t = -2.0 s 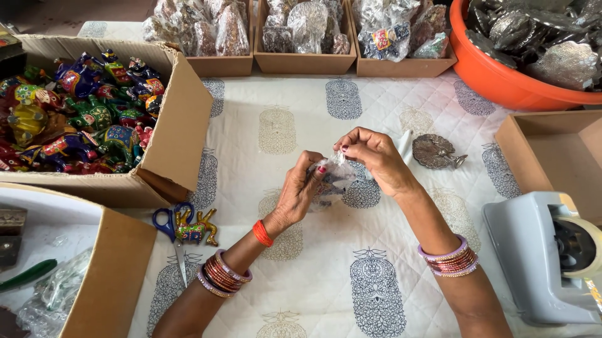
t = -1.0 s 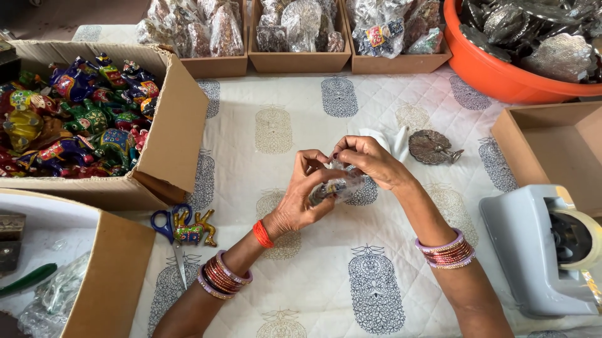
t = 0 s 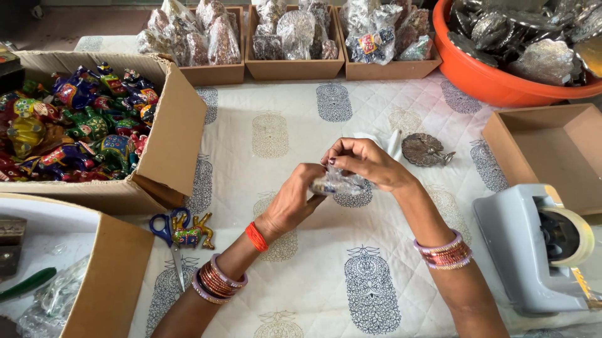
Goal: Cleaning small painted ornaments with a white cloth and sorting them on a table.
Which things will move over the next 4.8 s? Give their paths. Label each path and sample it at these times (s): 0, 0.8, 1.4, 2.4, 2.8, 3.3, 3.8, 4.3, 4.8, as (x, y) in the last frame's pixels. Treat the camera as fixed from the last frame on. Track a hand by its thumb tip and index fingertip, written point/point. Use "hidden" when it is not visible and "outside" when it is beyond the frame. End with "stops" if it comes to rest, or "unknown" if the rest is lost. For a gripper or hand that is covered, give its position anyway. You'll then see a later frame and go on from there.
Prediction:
plastic-wrapped elephant ornament with green saddle: (336, 183) (315, 174) (328, 179) (328, 148) (313, 146) (308, 149) (314, 148) (319, 148) (319, 149)
left hand: (325, 197)/(322, 172) (318, 197)/(321, 222) (316, 197)/(310, 197) (327, 189)/(319, 158) (307, 164)/(292, 132) (304, 161)/(291, 128) (310, 166)/(316, 148) (311, 165)/(318, 141) (314, 168)/(316, 140)
right hand: (334, 164)/(330, 163) (338, 183)/(340, 169) (338, 181)/(328, 126) (343, 140)/(343, 120) (360, 130)/(334, 124) (335, 148)/(338, 121) (342, 148)/(350, 137) (353, 138)/(357, 133) (355, 142)/(342, 141)

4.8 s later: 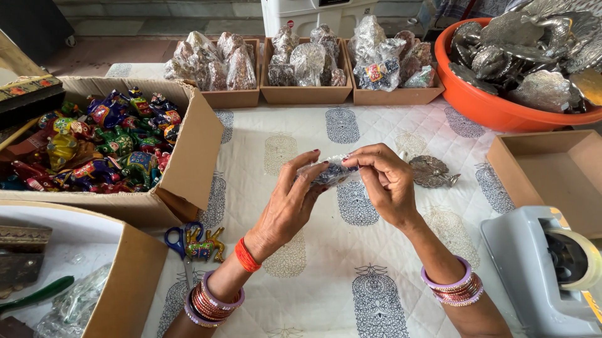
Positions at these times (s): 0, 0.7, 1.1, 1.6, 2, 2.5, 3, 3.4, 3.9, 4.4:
plastic-wrapped elephant ornament with green saddle: (328, 173) (320, 179) (317, 179) (316, 180) (313, 187) (301, 179) (300, 177) (303, 182) (305, 182) (290, 174)
left hand: (323, 190)/(326, 164) (320, 192)/(323, 162) (319, 188)/(320, 169) (316, 187)/(305, 163) (312, 190)/(297, 155) (306, 170)/(280, 150) (304, 171)/(277, 150) (302, 174)/(282, 151) (307, 176)/(283, 153) (293, 167)/(267, 151)
right hand: (362, 167)/(350, 165) (350, 178)/(347, 163) (343, 181)/(338, 173) (344, 188)/(331, 175) (333, 200)/(325, 182) (340, 202)/(337, 186) (342, 184)/(337, 169) (348, 184)/(343, 173) (329, 192)/(331, 180) (354, 165)/(348, 164)

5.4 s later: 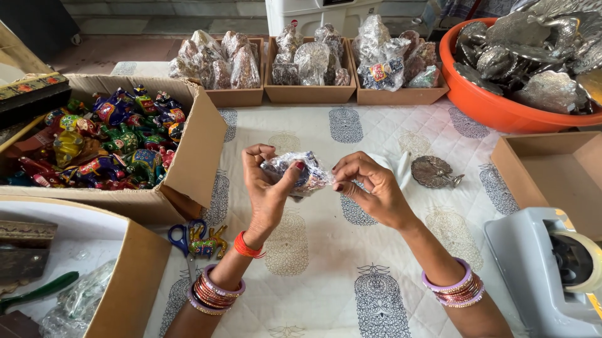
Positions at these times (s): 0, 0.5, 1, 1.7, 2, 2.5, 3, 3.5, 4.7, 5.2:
plastic-wrapped elephant ornament with green saddle: (300, 174) (300, 174) (300, 174) (302, 176) (307, 182) (319, 205) (314, 191) (300, 179) (331, 161) (316, 173)
left hand: (298, 166)/(273, 151) (299, 167)/(274, 153) (300, 165)/(276, 153) (302, 168)/(279, 158) (304, 176)/(280, 159) (326, 211)/(309, 176) (316, 185)/(298, 160) (287, 164)/(287, 160) (334, 193)/(309, 152) (316, 186)/(318, 171)
right hand: (337, 190)/(338, 184) (334, 195)/(334, 182) (341, 183)/(339, 178) (346, 177)/(344, 170) (343, 182)/(340, 177) (338, 214)/(314, 179) (358, 160)/(342, 158) (326, 198)/(303, 186) (346, 161)/(339, 157) (356, 154)/(346, 153)

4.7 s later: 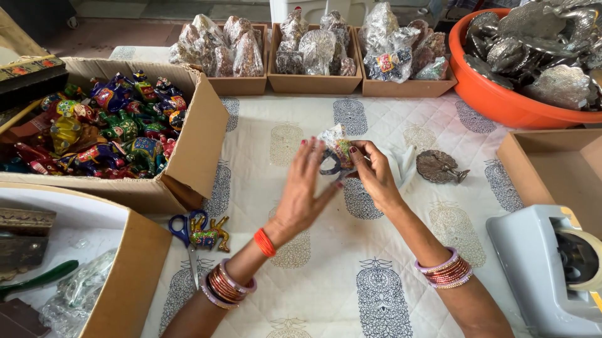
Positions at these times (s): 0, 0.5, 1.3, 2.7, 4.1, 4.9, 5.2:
plastic-wrapped elephant ornament with green saddle: (336, 152) (321, 163) (304, 107) (334, 54) (339, 57) (346, 58) (336, 53)
left hand: (338, 184)/(314, 142) (320, 176)/(322, 162) (308, 122)/(300, 106) (325, 68)/(325, 43) (317, 71)/(324, 36) (330, 57)/(334, 42) (317, 58)/(322, 43)
right hand: (351, 152)/(344, 148) (362, 146)/(351, 144) (317, 184)/(314, 180) (311, 181)/(308, 181) (314, 186)/(317, 184) (312, 185)/(317, 186) (313, 185)/(312, 185)

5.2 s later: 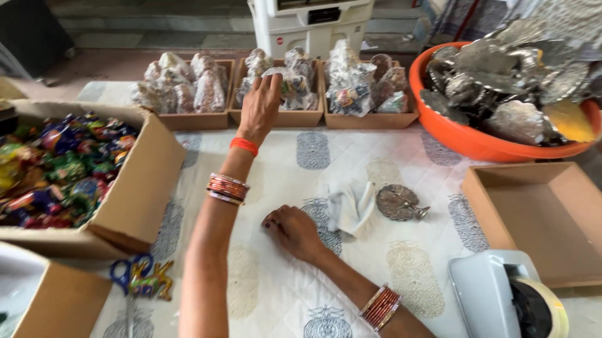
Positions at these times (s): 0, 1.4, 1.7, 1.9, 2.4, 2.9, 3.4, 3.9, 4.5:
plastic-wrapped elephant ornament with green saddle: (292, 89) (253, 138) (237, 137) (235, 133) (242, 131) (241, 130) (240, 129) (231, 132) (234, 130)
plastic-wrapped blue elephant ornament with red saddle: (348, 100) (348, 100) (348, 100) (348, 100) (348, 100) (348, 100) (348, 100) (337, 94) (325, 101)
left hand: (273, 95)/(276, 81) (244, 143)/(240, 127) (230, 147)/(222, 129) (232, 147)/(219, 122) (232, 143)/(221, 119) (234, 140)/(215, 114) (233, 134)/(211, 110) (221, 127)/(204, 112) (213, 123)/(207, 112)
right hand: (268, 224)/(268, 224) (267, 228)/(265, 226) (266, 231)/(263, 224) (263, 210)/(260, 196) (248, 144)/(261, 118) (244, 142)/(254, 124) (243, 147)/(253, 123) (332, 100)/(328, 74) (324, 115)/(326, 87)

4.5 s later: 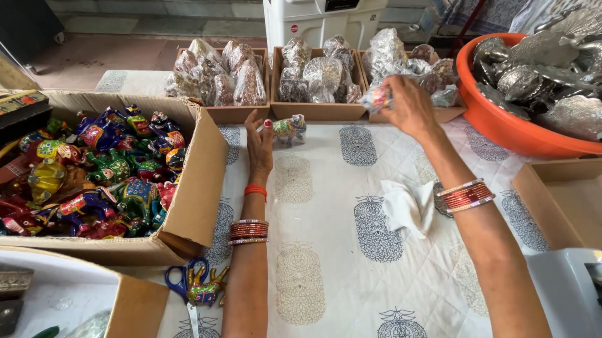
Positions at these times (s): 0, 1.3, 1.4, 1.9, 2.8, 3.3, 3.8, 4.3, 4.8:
plastic-wrapped elephant ornament with green saddle: (287, 130) (287, 130) (286, 130) (284, 126) (284, 123) (283, 119) (283, 116) stops
plastic-wrapped blue elephant ornament with red saddle: (378, 100) (326, 105) (333, 115) (289, 146) (277, 144) (280, 142) (278, 136) stops
left hand: (269, 122)/(256, 110) (285, 137)/(273, 118) (283, 136)/(271, 117) (277, 131)/(274, 121) (260, 118)/(268, 116) (281, 138)/(252, 116) (277, 149)/(264, 127) (274, 140)/(264, 121) (279, 144)/(262, 119)
right hand: (380, 114)/(386, 85) (331, 119)/(332, 97) (337, 129)/(337, 107) (298, 158)/(289, 136) (282, 156)/(277, 133) (303, 134)/(304, 116) (297, 130)/(293, 117) (298, 123)/(294, 109) (303, 129)/(302, 117)

